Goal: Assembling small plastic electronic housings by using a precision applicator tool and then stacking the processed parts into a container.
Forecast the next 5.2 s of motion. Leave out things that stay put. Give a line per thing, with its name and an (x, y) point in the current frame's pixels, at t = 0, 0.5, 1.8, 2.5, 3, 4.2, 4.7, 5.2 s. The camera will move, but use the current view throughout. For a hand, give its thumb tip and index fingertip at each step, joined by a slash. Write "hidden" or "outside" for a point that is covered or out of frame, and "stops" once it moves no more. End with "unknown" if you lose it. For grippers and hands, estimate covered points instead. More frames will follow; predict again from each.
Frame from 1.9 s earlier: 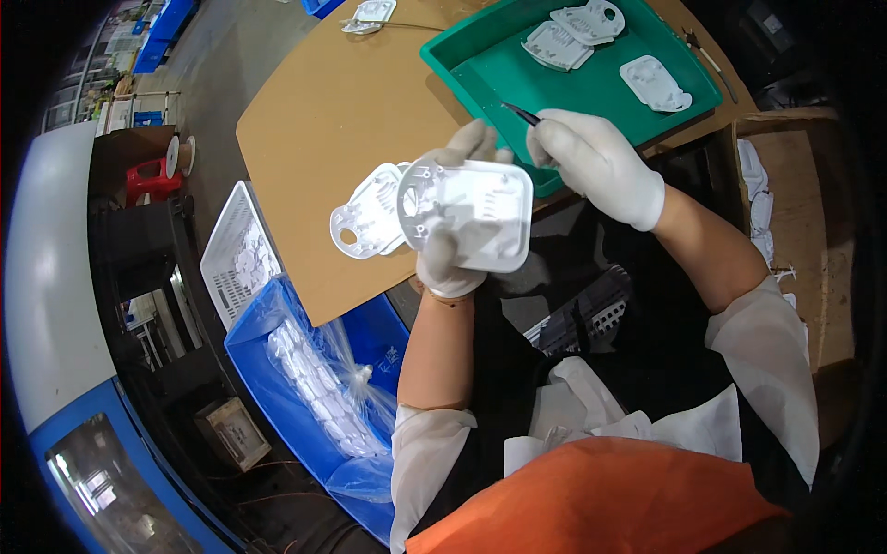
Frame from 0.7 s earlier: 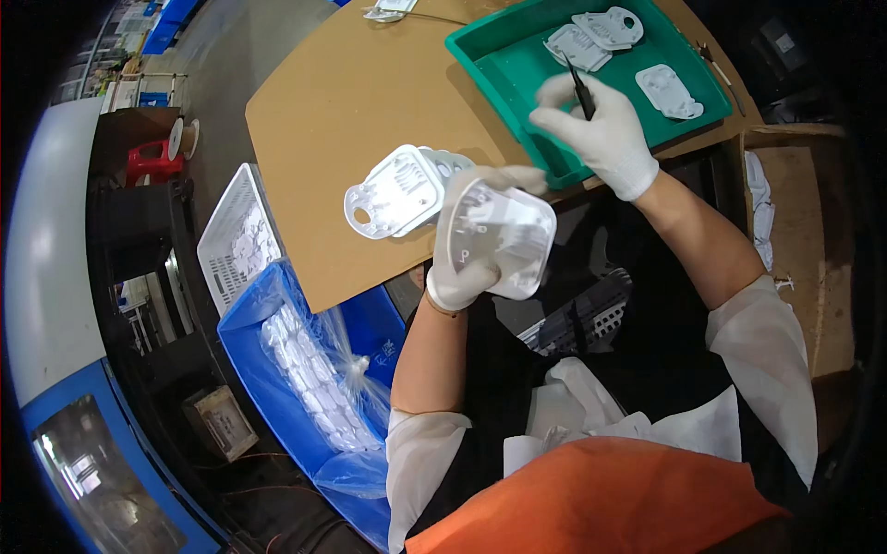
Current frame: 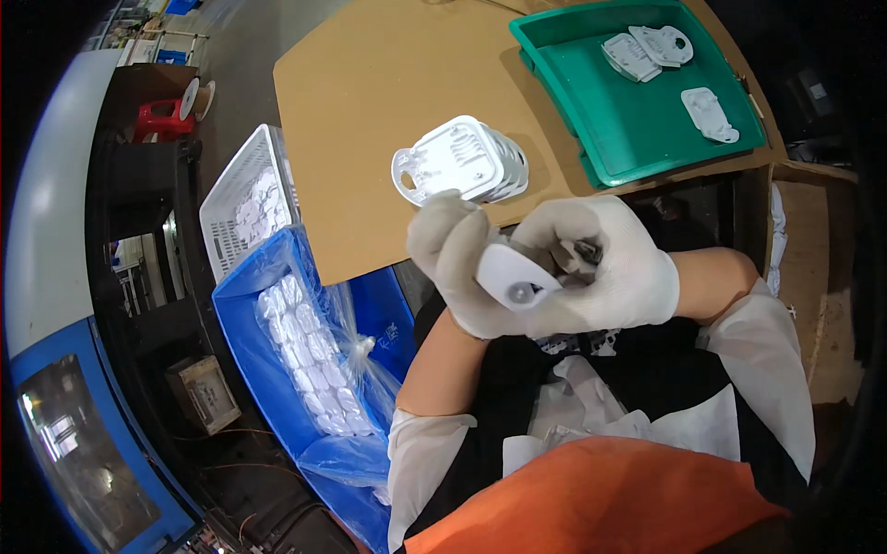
black craft knife: (586, 251) (548, 107) (517, 105) (602, 84) (595, 91) (565, 176) stops
white plastic housing: (516, 277) (465, 143) (446, 156) stops
white plastic housing: (631, 58) (631, 58) (631, 58) (626, 56) (619, 81) (545, 151) (548, 152) (551, 155)
left hand: (560, 253)/(476, 218) (352, 204)/(379, 156) (370, 183)/(395, 140) (585, 214)/(590, 166) (607, 191)/(618, 151) (581, 188)/(498, 115) (578, 183)/(508, 114) (580, 183)/(508, 118)
right hand: (535, 302)/(522, 259) (515, 114)/(497, 129) (488, 122)/(489, 116) (607, 89)/(606, 71) (613, 103)/(611, 89) (606, 183)/(573, 155) (606, 183)/(575, 160) (607, 183)/(578, 163)

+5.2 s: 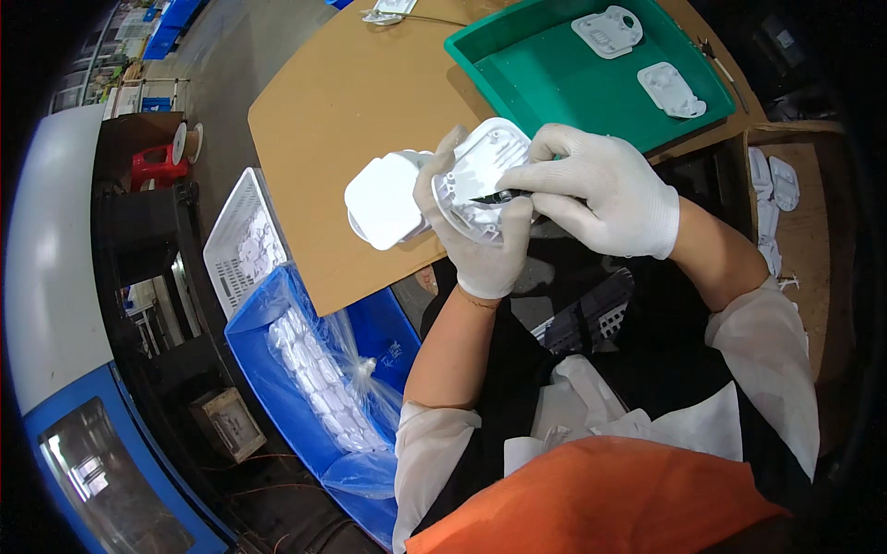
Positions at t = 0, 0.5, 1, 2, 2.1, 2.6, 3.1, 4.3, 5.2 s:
black craft knife: (503, 197) (504, 192) (532, 182) (556, 169) (539, 174) (536, 137) (452, 193) (671, 67) (590, 89)
white plastic housing: (484, 179) (484, 179) (503, 192) (476, 237) (471, 234) (460, 239) (359, 211) (374, 203) (374, 203)
white plastic housing: (671, 90) (671, 90) (671, 90) (671, 90) (671, 90) (671, 90) (671, 90) (664, 89) (592, 122)
left hand: (522, 199)/(436, 152) (535, 195)/(437, 154) (585, 230)/(485, 138) (577, 281)/(436, 238) (587, 283)/(489, 256) (498, 251)/(457, 243) (382, 238)/(316, 196) (486, 260)/(424, 239) (606, 236)/(614, 214)
right hand: (546, 195)/(513, 181) (547, 192)/(514, 178) (525, 205)/(514, 180) (513, 196)/(498, 161) (503, 193)/(476, 157) (503, 168)/(473, 175) (423, 207)/(395, 158) (672, 77)/(678, 70) (602, 107)/(600, 89)

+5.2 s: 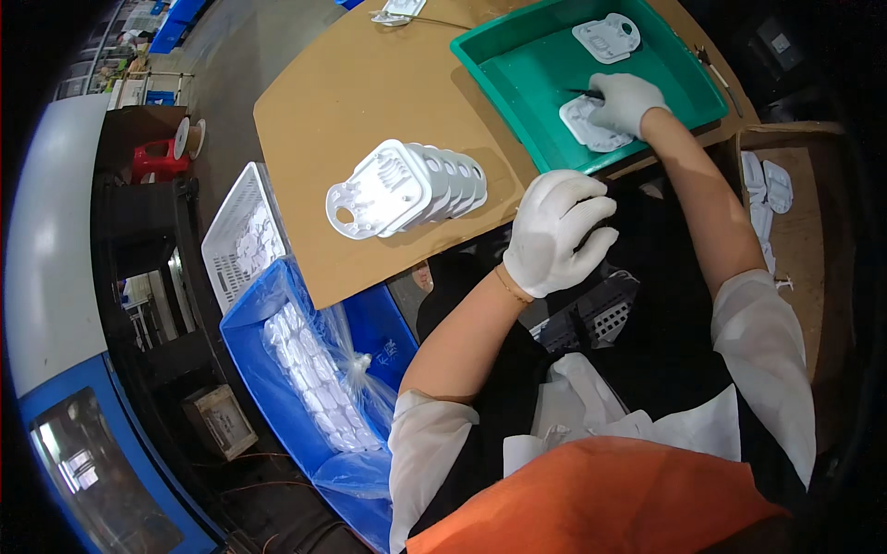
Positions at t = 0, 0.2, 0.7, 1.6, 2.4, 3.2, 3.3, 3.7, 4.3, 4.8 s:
black craft knife: (589, 93) (573, 97) (567, 81) (564, 129) (528, 193) (530, 186) (534, 177) (542, 172) (539, 179) (533, 174)
white plastic housing: (590, 123) (574, 127) (553, 116) (480, 170) (491, 166) (489, 162) (493, 165) (487, 156) (497, 161) (496, 159)
left hand: (603, 229)/(610, 207) (600, 223)/(606, 200) (591, 216)/(590, 183) (518, 192)/(485, 125) (405, 189)/(490, 137) (414, 201)/(493, 137) (427, 204)/(499, 138) (399, 190)/(496, 133) (399, 179)/(506, 136) (397, 178)/(506, 136)
right hand: (600, 110)/(599, 93) (588, 110)/(590, 99) (578, 100)/(575, 93) (566, 152)/(538, 125) (570, 191)/(541, 183) (570, 183)/(541, 177) (570, 182)/(542, 176) (573, 172)/(541, 168) stops

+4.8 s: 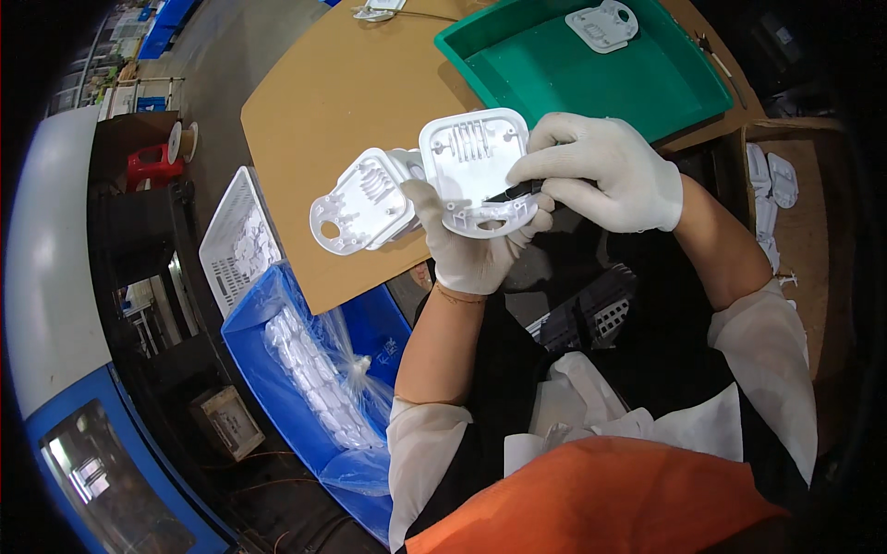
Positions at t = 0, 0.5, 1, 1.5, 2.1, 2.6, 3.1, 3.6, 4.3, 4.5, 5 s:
black craft knife: (517, 191) (552, 180) (586, 92) (391, 158) (390, 147) (498, 73) (586, 112) stops
white plastic housing: (478, 172) (479, 170) (460, 99) (358, 196) (370, 184) hidden hidden hidden hidden hidden hidden
stack of white plastic housings: (378, 202) (378, 202) (378, 202) (382, 209) (386, 196) (384, 200) (402, 167) (421, 150) (423, 149) (420, 161) (396, 210)
left hand: (379, 190)/(494, 138) (403, 204)/(501, 133) (463, 290)/(369, 210) (312, 257)/(319, 192) (329, 237)/(324, 183) (326, 233)/(339, 178) (328, 216)/(371, 157) (334, 191)/(373, 140) (347, 171)/(390, 139) (342, 187)/(390, 153) (327, 244)/(381, 206)
right hand: (560, 179)/(528, 177) (556, 199)/(526, 162) (539, 101)/(504, 85) (401, 159)/(373, 153) (404, 136)/(396, 123) (519, 75)/(510, 48) (530, 71)/(483, 81) (452, 97)/(447, 121) (445, 111)/(441, 120) (443, 115)/(437, 124) (393, 165)/(392, 176)

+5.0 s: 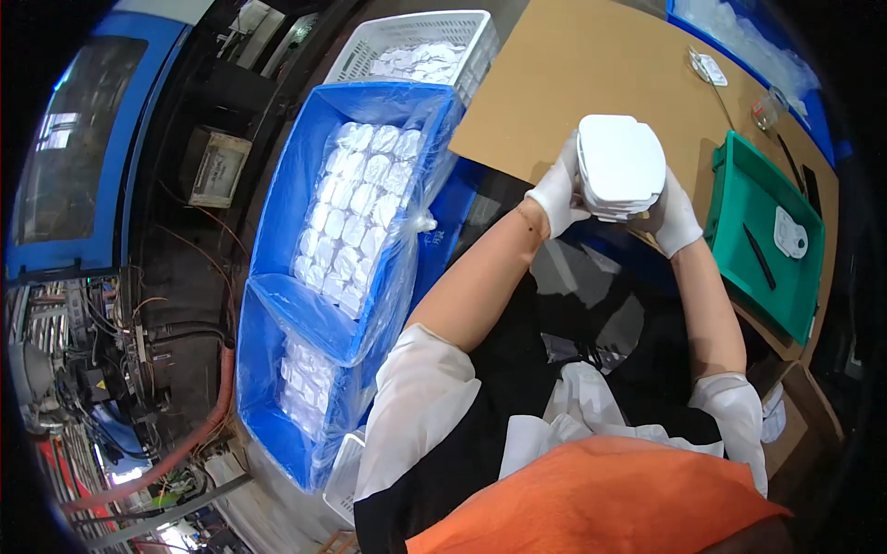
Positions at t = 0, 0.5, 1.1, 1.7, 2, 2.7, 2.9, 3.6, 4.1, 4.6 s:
stack of white plastic housings: (619, 166) (474, 180) (323, 267) (359, 312) (364, 316) (370, 324) (367, 318) (351, 297) (352, 299) (336, 291)
left hand: (571, 126)/(609, 152) (417, 164)/(457, 152) (301, 270)/(317, 253) (339, 314)/(350, 294) (349, 309)/(357, 292) (337, 328)/(356, 307) (335, 318)/(355, 296) (319, 305)/(338, 286) (320, 308)/(337, 287) (308, 298)/(323, 278)
right hand: (655, 148)/(629, 148) (489, 139)/(479, 152) (327, 241)/(330, 248) (366, 290)/(367, 299) (373, 294)/(373, 302) (361, 290)/(372, 304) (356, 283)/(367, 297) (337, 272)/(346, 285) (340, 272)/(349, 287) (321, 267)/(328, 282)

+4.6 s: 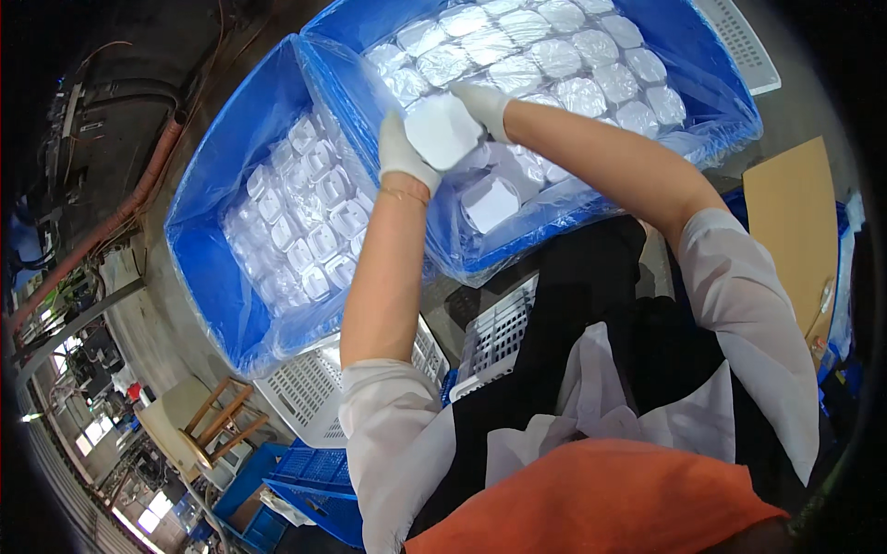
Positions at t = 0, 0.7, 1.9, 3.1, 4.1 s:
stack of white plastic housings: (443, 132) (429, 110) (402, 71) (384, 53) (387, 56)
left hand: (392, 114)/(432, 100) (385, 94)/(416, 84) (359, 51)/(386, 49) (440, 77)/(431, 83) (436, 80)/(428, 87)
right hand: (443, 85)/(430, 108) (427, 71)/(422, 95) (400, 53)/(408, 64) (383, 32)/(403, 39) (417, 55)/(420, 71)

